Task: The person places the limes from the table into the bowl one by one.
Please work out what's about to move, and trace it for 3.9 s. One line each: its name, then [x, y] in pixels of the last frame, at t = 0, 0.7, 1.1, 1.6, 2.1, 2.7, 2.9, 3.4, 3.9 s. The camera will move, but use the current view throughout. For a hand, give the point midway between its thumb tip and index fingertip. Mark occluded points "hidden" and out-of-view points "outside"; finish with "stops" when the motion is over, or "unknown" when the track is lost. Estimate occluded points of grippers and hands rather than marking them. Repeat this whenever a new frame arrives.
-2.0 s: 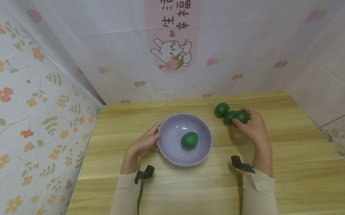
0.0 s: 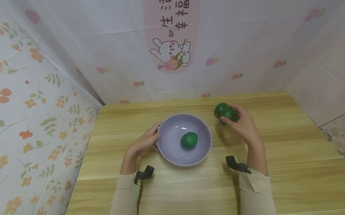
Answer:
green lime: [227, 114] [226, 114] [225, 113] [222, 114] [218, 115] [216, 115] [216, 114] [211, 115] [205, 116]
right hand: [227, 111] [226, 111] [225, 110] [223, 111] [220, 111] [218, 111] [217, 111] [213, 111] [207, 112]

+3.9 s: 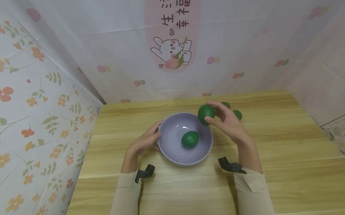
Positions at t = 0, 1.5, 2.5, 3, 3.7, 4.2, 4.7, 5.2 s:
green lime: [206, 115] [194, 118] [188, 123] [187, 124] [181, 129] [168, 143] stops
right hand: [208, 111] [195, 117] [187, 123] [185, 124] [184, 125] [185, 123] [187, 122] [188, 121]

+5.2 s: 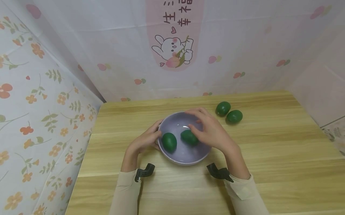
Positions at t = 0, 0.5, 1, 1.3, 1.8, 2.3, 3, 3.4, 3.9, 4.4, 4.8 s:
right hand: [189, 120] [194, 117] [198, 114] [199, 114] [200, 114] [203, 113] [207, 112] [211, 112] [213, 112] [216, 111] [217, 112]

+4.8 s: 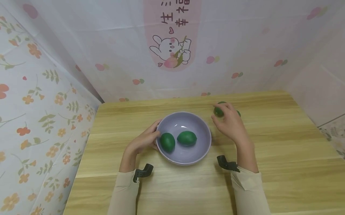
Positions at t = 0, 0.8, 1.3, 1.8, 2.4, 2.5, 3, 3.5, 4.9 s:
right hand: [215, 112] [220, 111] [222, 110] [227, 110] [230, 110] [230, 110] [230, 112] [231, 113] [232, 116]

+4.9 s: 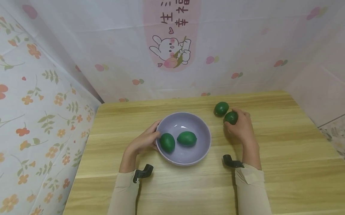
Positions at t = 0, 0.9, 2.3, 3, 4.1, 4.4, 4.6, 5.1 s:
green lime: [231, 118] [232, 118] [230, 116] [228, 113] [227, 112] [226, 111] stops
right hand: [232, 116] [232, 116] [230, 115] [227, 113] [225, 111] stops

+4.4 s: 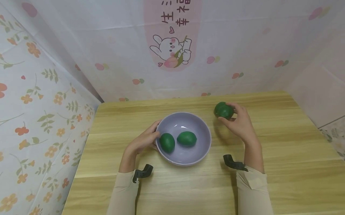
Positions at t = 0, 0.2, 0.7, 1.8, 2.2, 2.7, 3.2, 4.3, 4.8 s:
green lime: [226, 112] [226, 112] [223, 112] [217, 113] [213, 114] [209, 115] [207, 116] [199, 122] [197, 123]
right hand: [225, 112] [225, 112] [223, 111] [217, 113] [213, 113] [209, 116] [208, 116] [200, 122] [197, 124]

